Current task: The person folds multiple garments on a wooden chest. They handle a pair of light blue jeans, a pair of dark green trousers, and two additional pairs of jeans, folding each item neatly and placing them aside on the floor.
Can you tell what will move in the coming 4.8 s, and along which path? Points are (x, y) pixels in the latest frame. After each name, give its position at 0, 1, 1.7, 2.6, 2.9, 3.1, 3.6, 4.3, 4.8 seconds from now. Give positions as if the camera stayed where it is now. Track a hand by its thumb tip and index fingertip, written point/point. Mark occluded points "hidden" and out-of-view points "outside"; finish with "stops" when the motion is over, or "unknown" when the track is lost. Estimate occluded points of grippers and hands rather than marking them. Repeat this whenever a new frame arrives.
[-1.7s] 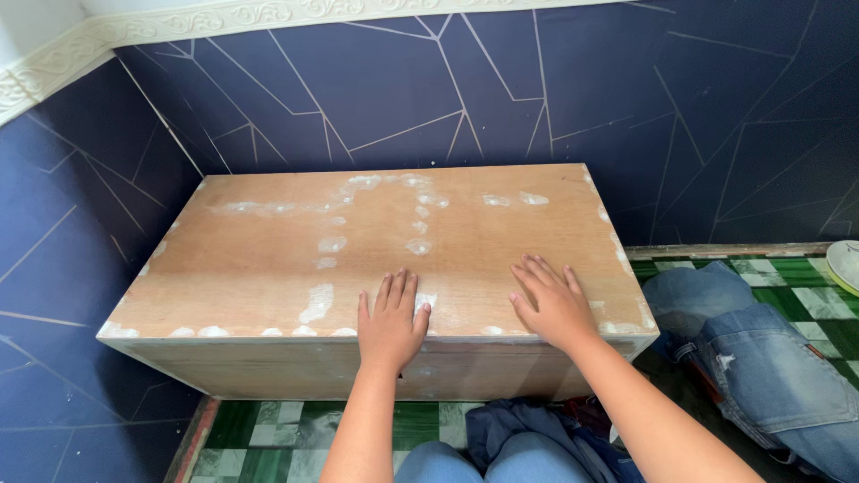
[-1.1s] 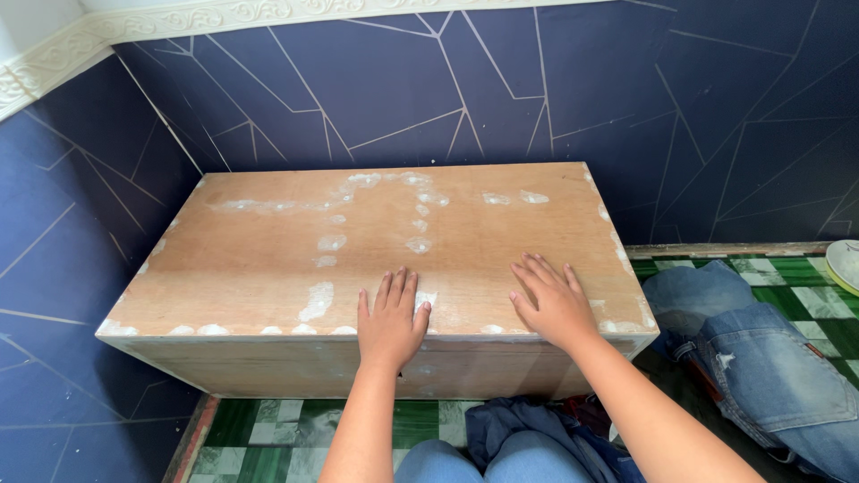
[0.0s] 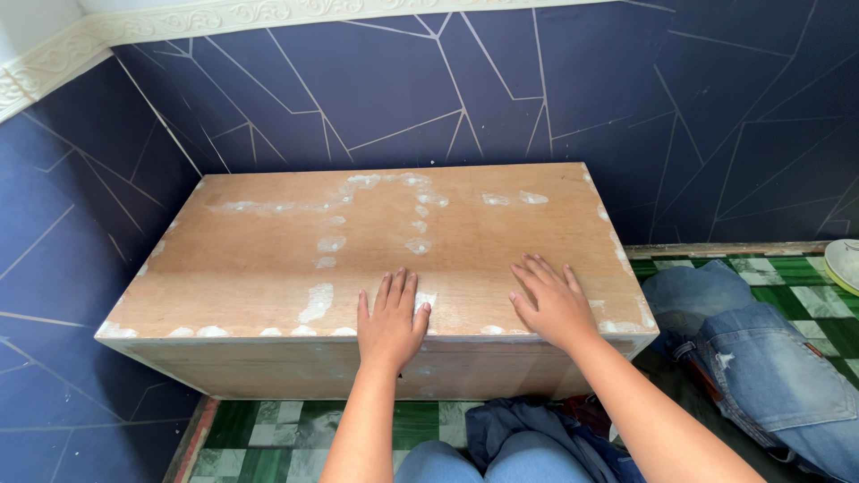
light blue ripped denim shorts: (781, 381) (781, 381) (781, 381) (817, 373) (836, 381) (831, 371) (839, 368) (796, 383) (780, 319)
left hand: (425, 306)/(411, 274) (435, 301)/(415, 270) (621, 315)/(610, 268) (710, 370)/(713, 315) (721, 387)/(727, 326) (740, 409)/(752, 330) (740, 374)/(734, 354) (737, 275)/(756, 273) (717, 261)/(652, 241)
right hand: (514, 295)/(515, 266) (529, 304)/(528, 273) (719, 343)/(726, 309) (802, 425)/(825, 418) (821, 368)/(852, 388) (856, 320)/outside outside (824, 355)/(810, 286) (822, 283)/(814, 268)

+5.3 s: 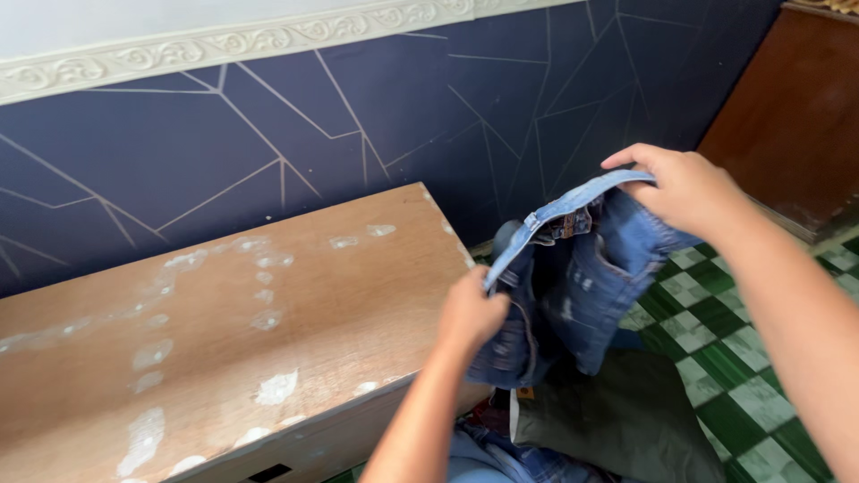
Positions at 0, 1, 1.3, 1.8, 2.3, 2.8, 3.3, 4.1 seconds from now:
light blue ripped denim shorts: (570, 282) (375, 291) (323, 305) (311, 309) (317, 304) (308, 313) (308, 313) (309, 332)
left hand: (498, 298)/(493, 278) (294, 296)/(285, 261) (192, 348)/(189, 342) (181, 368)/(133, 338) (315, 340)/(271, 294) (313, 348)/(265, 290) (302, 413)/(278, 344) outside/(252, 415)
right hand: (620, 187)/(610, 168) (384, 98)/(361, 84) (206, 207)/(179, 139) (365, 259)/(375, 225) (385, 262)/(391, 240) (383, 253)/(384, 235) (369, 296)/(354, 257) (418, 417)/(374, 399)

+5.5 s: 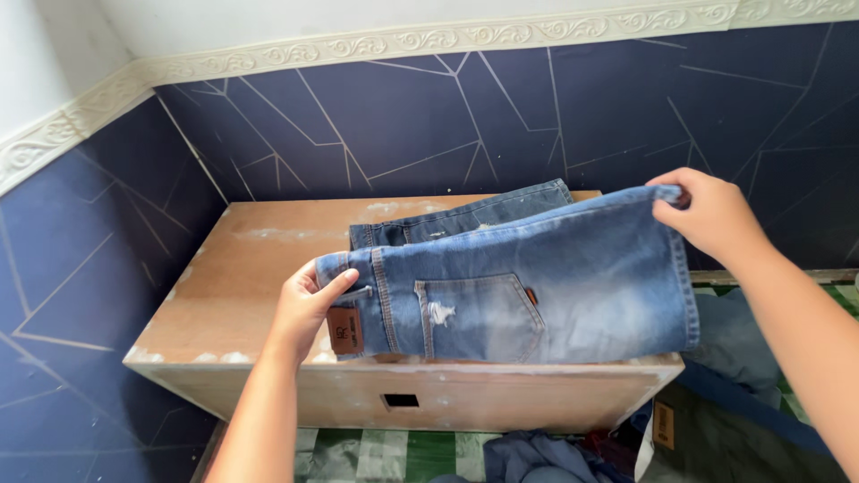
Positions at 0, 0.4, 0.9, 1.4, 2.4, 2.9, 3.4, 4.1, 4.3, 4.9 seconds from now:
light blue ripped denim shorts: (510, 284) (493, 260) (479, 256) (476, 258) (482, 261) (483, 247) stops
left hand: (352, 277)/(353, 265) (354, 226)/(353, 221) (397, 218)/(359, 192) (377, 244)/(346, 220) (554, 310)/(556, 305) (536, 293)/(537, 272) (535, 301)/(545, 292) (547, 318)/(537, 293) (537, 314)/(538, 306) (481, 292)/(450, 263)
right hand: (656, 208)/(653, 186) (592, 167)/(598, 155) (529, 195)/(541, 156) (558, 225)/(573, 218) (600, 234)/(619, 240) (609, 197)/(607, 205) (605, 243)/(595, 211) (566, 263)/(557, 249) (542, 269)/(541, 241) (480, 291)/(481, 262)

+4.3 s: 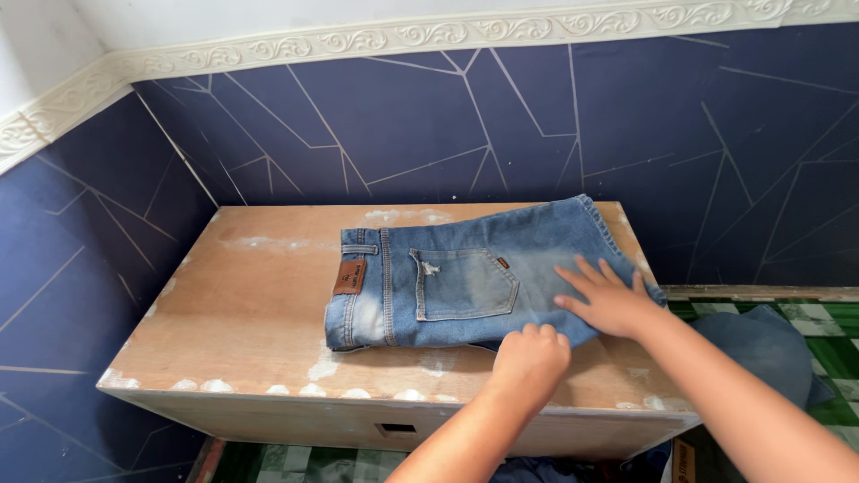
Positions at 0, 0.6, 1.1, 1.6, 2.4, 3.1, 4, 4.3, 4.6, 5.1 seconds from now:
left hand: (552, 357)/(554, 348) (488, 330)/(453, 291) (474, 333)/(449, 296) (563, 389)/(533, 314) (491, 330)/(486, 318) (474, 318)/(460, 298) (500, 331)/(457, 294) (566, 333)/(541, 286) (572, 356)/(555, 311) (572, 355)/(553, 307)
right hand: (558, 300)/(557, 265) (487, 326)/(488, 290) (575, 298)/(590, 264) (618, 295)/(639, 286) (521, 354)/(549, 341) (528, 348)/(556, 310) (544, 333)/(558, 311) (616, 302)/(637, 275) (618, 287)/(632, 280) (612, 289)/(629, 280)

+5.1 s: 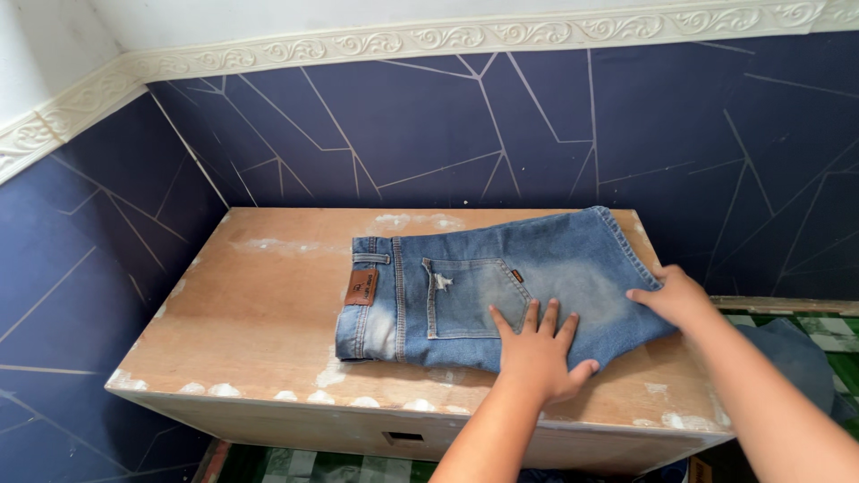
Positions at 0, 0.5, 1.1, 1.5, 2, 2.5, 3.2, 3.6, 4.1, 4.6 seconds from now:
light blue ripped denim shorts: (503, 293) (488, 293) (462, 297) (456, 296) (464, 290) (445, 254) (487, 284) (483, 280) (491, 299) (482, 314)
left hand: (591, 364)/(571, 313) (615, 378)/(581, 344) (489, 298)/(456, 272) (521, 305)/(512, 263) (497, 276)/(493, 267) (433, 197)/(422, 159) (411, 328)/(397, 320) (416, 317)/(389, 310) (417, 318)/(427, 322) (422, 349)/(379, 337)
right hand: (631, 295)/(648, 287) (594, 259)/(588, 245) (515, 284)/(502, 267) (520, 319)/(517, 283) (524, 290)/(510, 268) (532, 293)/(503, 240) (547, 385)/(519, 341) (554, 311)/(571, 299) (574, 318)/(576, 317) (562, 340)/(578, 321)

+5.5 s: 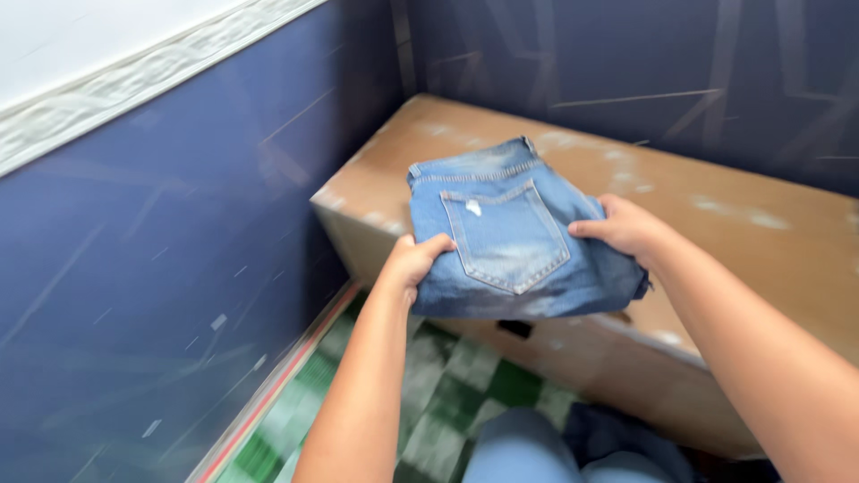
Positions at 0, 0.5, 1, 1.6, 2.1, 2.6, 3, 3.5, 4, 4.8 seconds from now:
light blue ripped denim shorts: (513, 235) (289, 371) outside outside outside outside hidden hidden hidden hidden
left hand: (451, 242)/(451, 243) (247, 414)/(242, 402) outside outside (267, 441)/(223, 425) (534, 266)/(505, 211) (848, 364)/(844, 286) outside outside outside
right hand: (568, 229)/(568, 226) (363, 316)/(368, 286) (275, 422)/(274, 378) outside/(274, 457) (342, 405)/(323, 360) (600, 283)/(602, 236) outside outside outside outside

